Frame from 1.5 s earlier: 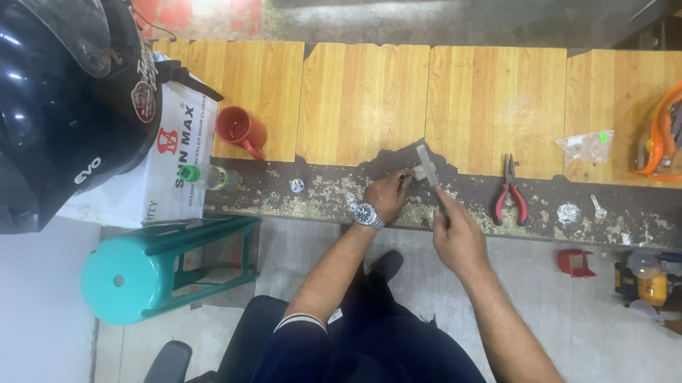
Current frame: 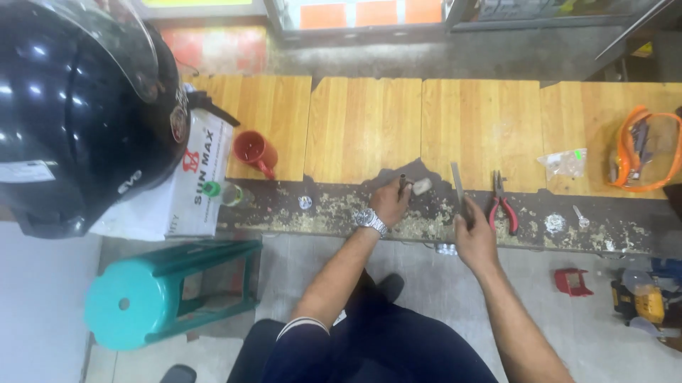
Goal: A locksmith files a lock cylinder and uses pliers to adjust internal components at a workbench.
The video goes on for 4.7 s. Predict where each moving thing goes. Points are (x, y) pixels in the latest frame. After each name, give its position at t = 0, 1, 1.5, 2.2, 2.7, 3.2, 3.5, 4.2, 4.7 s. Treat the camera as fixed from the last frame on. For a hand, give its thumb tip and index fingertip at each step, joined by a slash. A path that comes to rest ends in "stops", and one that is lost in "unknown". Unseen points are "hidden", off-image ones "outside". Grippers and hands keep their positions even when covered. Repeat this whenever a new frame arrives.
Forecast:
flat metal file with dark handle: (461, 197) hidden hidden hidden (488, 153) stops
slim metal cylinder tube: (402, 187) (412, 178) (423, 183) (416, 188) (415, 185) (422, 189) (425, 189) (427, 190) (426, 195)
left hand: (411, 187)/(407, 193) (424, 180)/(419, 180) (429, 188)/(422, 195) (424, 192)/(427, 183) (429, 190)/(434, 187) (436, 201)/(435, 200) (430, 203)/(434, 201) (431, 198)/(436, 202) (433, 199)/(438, 208)
right hand: (456, 219)/(464, 197) (424, 186)/(423, 157) (439, 181)/(438, 167) (427, 187)/(434, 175) (426, 187)/(439, 176) (426, 185)/(418, 176) (430, 182)/(416, 178) (434, 180)/(418, 181) (440, 183)/(416, 191)

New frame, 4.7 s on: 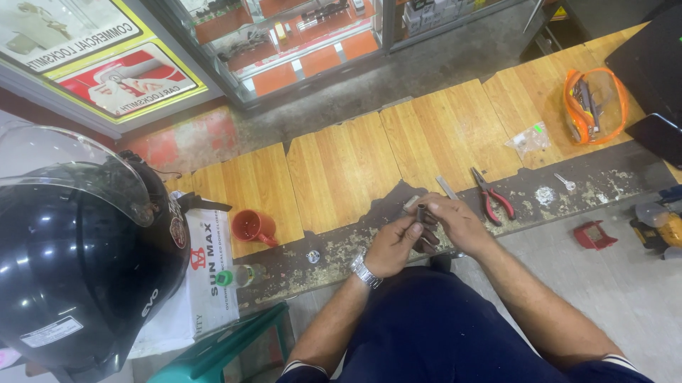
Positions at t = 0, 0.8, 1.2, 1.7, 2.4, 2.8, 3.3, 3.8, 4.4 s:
slim metal cylinder tube: (420, 217) (415, 227) (416, 225) (410, 230) (406, 238) (407, 240) (407, 238) (409, 218) (408, 212)
left hand: (427, 220)/(436, 224) (409, 223)/(418, 210) (417, 222)/(423, 208) (425, 225)/(430, 213) (426, 234)/(431, 223) (426, 237)/(429, 226) (425, 231)/(426, 224) (420, 216)/(428, 218) (413, 210)/(416, 211)
right hand: (428, 202)/(410, 216) (413, 229)/(407, 218) (415, 228)/(410, 217) (414, 231)/(405, 219) (410, 239)/(412, 226) (408, 241)/(413, 229) (413, 235)/(406, 226) (428, 215)/(418, 189) (412, 221)/(411, 210)

